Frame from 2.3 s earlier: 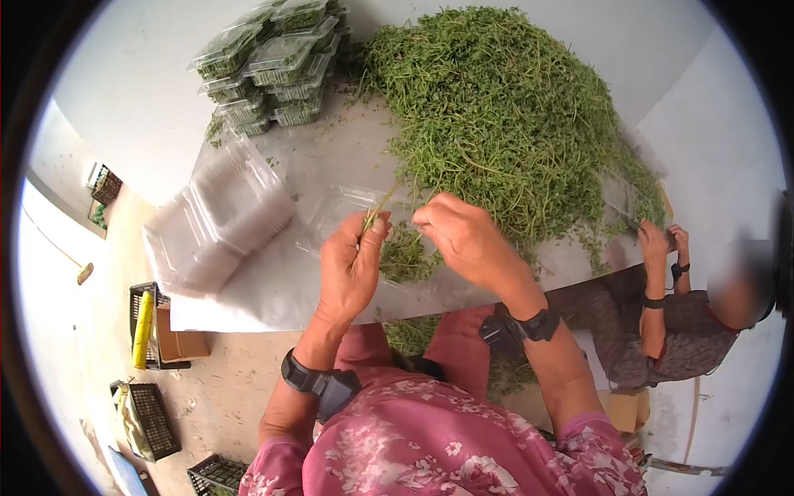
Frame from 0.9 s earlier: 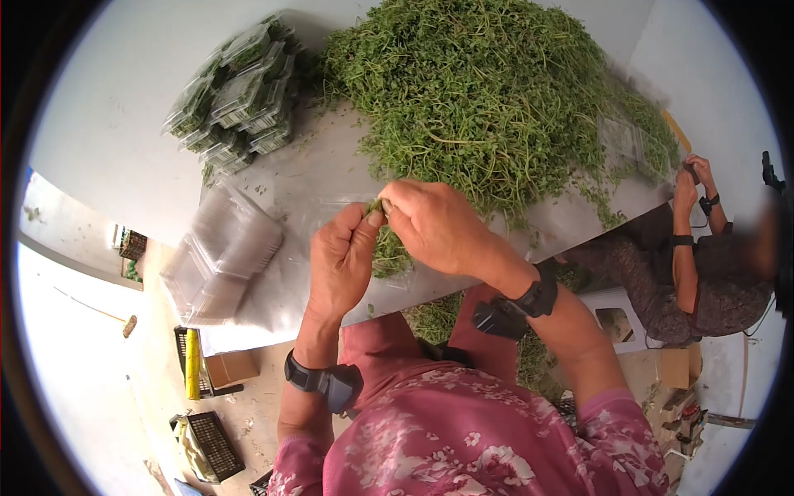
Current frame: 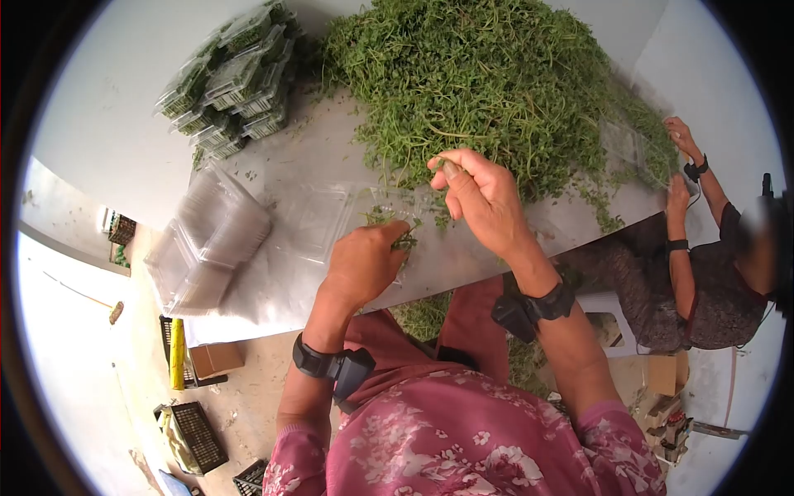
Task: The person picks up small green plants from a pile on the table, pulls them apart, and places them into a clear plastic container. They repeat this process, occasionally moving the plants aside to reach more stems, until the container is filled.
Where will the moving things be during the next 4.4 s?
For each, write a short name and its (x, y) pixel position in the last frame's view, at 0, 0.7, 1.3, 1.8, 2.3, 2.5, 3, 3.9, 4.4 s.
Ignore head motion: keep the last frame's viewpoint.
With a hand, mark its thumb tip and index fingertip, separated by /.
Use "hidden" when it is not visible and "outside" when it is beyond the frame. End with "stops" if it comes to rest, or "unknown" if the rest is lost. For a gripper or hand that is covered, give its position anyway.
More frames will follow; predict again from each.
thin green sprig: (440, 165) (390, 190) (388, 214) (385, 208) (373, 224) (373, 229) (385, 194) (369, 249) (374, 194)
left hand: (398, 252)/(402, 231) (366, 263)/(377, 241) (403, 300)/(394, 267) (425, 296)/(403, 244) (360, 251)/(354, 241) (363, 250)/(359, 249) (366, 253)/(359, 243) (383, 294)/(374, 289) (359, 291)/(355, 282)
right hand: (446, 166)/(431, 166) (404, 194)/(391, 179) (412, 215)/(397, 208) (400, 215)/(404, 216) (398, 219)/(385, 217) (393, 228)/(400, 229) (401, 199)/(400, 189) (386, 259)/(384, 261) (397, 212)/(392, 209)

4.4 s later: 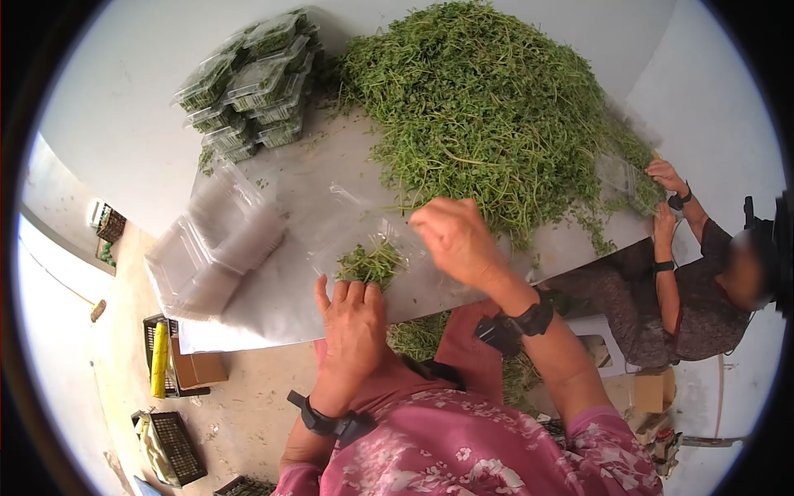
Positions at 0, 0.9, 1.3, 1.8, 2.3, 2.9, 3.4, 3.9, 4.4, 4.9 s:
long branching green stem: hidden (439, 180) (485, 158) (513, 154) (482, 175) (396, 230) (393, 231) (384, 231) stops
left hand: (377, 304)/(374, 295) (386, 312)/(377, 287) (381, 298)/(376, 274) (388, 299)/(385, 279) (375, 295)/(368, 268) (369, 277)/(372, 271) (370, 275)/(391, 285) (354, 261)/(387, 273) (359, 270)/(381, 278) (366, 259)/(384, 271)
right hand: (422, 228)/(418, 225) (444, 183)/(445, 180) (488, 160)/(485, 143) (520, 149)/(514, 146) (489, 170)/(484, 164) (401, 227)/(387, 215) (380, 243)/(369, 242) (381, 238)/(370, 234) (387, 219)/(374, 228) (371, 249)/(357, 239)

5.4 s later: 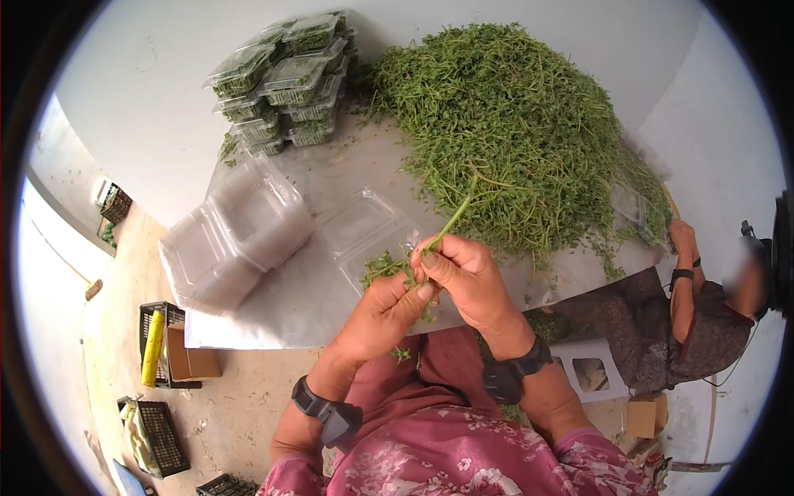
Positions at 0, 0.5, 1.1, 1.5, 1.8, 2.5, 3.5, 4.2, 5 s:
long branching green stem: (435, 242) (432, 241) (447, 240) (437, 272) (425, 285) (444, 237) hidden hidden hidden
short leafy sprig: hidden hidden hidden hidden hidden hidden hidden (503, 194) (455, 250)
left hand: (431, 288)/(436, 295) (426, 300)/(417, 298) (411, 271)/(411, 235) (410, 285)/(429, 257) (411, 291)/(413, 279) (382, 263)/(384, 243) (393, 284)/(396, 283) (414, 298)/(408, 283) (440, 264)/(444, 234)
right hand: (422, 253)/(412, 262) (431, 248)/(421, 268) (444, 253)/(442, 272) (438, 291)/(447, 290) (426, 301)/(434, 304) (447, 243)/(448, 225) (497, 203)/(495, 195) (507, 197)/(507, 186) (466, 253)/(461, 239)

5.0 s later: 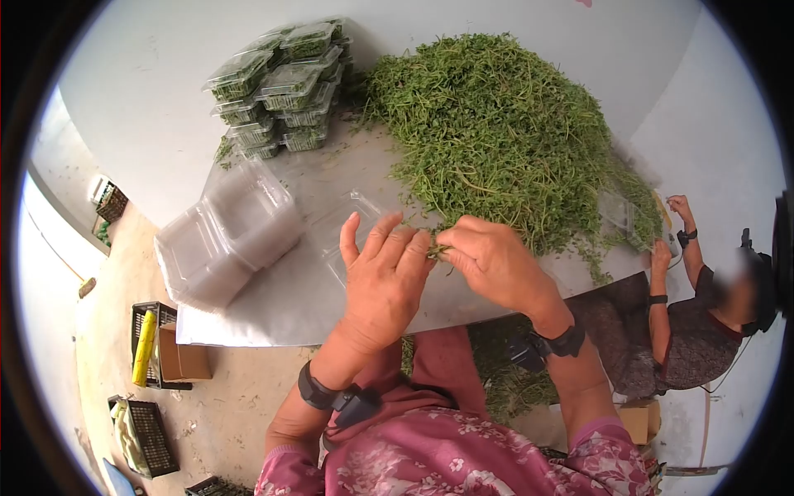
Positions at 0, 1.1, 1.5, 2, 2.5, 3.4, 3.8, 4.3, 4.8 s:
short leafy sprig: (437, 250) (423, 255) (427, 261) (421, 232) (456, 222) hidden hidden hidden hidden
forked green sprig: hidden hidden hidden hidden hidden (478, 224) (428, 225) (406, 236) (396, 231)
left hand: (422, 264)/(426, 234) (417, 265)/(428, 283) (426, 278)/(433, 290) (371, 257)/(368, 246) (387, 284)/(386, 256) (402, 271)/(407, 248) (436, 245)/(421, 213) (384, 235)/(374, 204) (392, 236)/(398, 246)
right hand: (447, 253)/(442, 239) (419, 250)/(402, 243) (425, 234)/(408, 250) (416, 226)/(411, 221) (459, 220)/(457, 214) (478, 225)/(482, 223) (429, 229)/(429, 228) (419, 227)/(410, 232) (400, 231)/(395, 226)

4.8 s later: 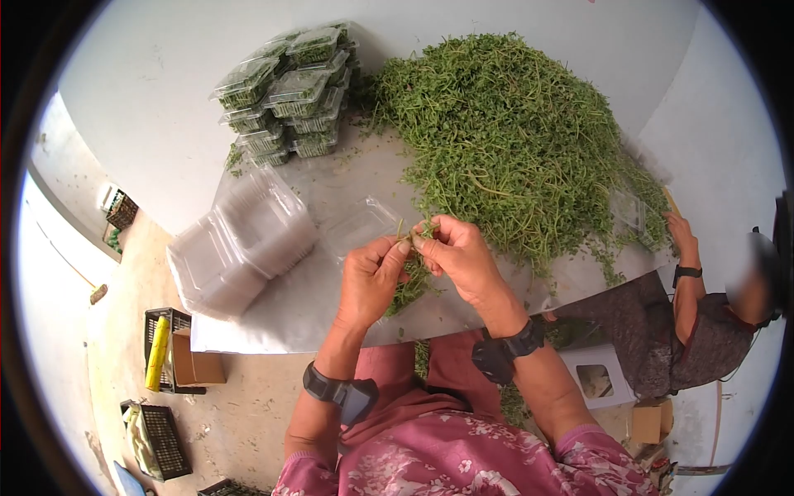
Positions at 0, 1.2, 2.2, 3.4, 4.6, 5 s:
forked green sprig: (411, 238) (415, 248) (411, 249) (441, 250) hidden hidden
pale curved stem: (489, 191) (489, 191) (489, 191) (489, 191) (499, 194) (519, 184)
left hand: (407, 243)/(412, 252) (403, 263)/(401, 276) (402, 269)/(406, 276) (408, 293)/(406, 276) (437, 304)/(422, 297) (429, 306)/(425, 284)
right hand: (415, 238)/(409, 233) (410, 248)/(407, 246) (420, 236)/(414, 234) (451, 253)/(454, 247) (503, 201)/(505, 198) (523, 185)/(527, 187)

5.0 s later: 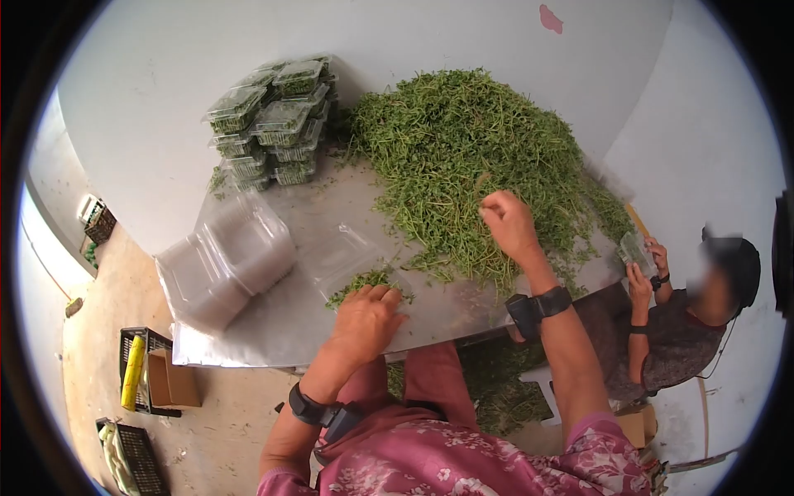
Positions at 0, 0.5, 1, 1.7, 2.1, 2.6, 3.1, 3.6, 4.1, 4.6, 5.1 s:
pale curved stem: (479, 208) (467, 236) (514, 316) hidden hidden hidden hidden hidden hidden hidden hidden
slender green sprig: hidden hidden hidden (498, 284) (496, 249) (487, 254) (460, 260) hidden hidden hidden hidden
small leafy sprig: hidden hidden hidden hidden hidden hidden hidden (445, 279) (477, 245) (391, 273) (402, 269)
left hand: (399, 319)/(395, 299) (399, 306)/(401, 289) (392, 311)/(393, 295) (391, 333)/(389, 311) (390, 332)/(388, 310) (390, 331)/(389, 312) (400, 346)/(407, 330) (401, 346)/(406, 334) (402, 346)/(408, 334) (364, 298)/(357, 274) (369, 309)/(367, 293)
right hand: (482, 209)/(486, 210) (491, 207)/(488, 202) (525, 333)/(524, 332) (500, 274)/(514, 279) (499, 251)/(501, 248) (492, 247)/(492, 256) (465, 262)/(462, 254) (458, 279)/(454, 277) (474, 235)/(467, 226) (409, 252)/(401, 250) (412, 271)/(409, 262)

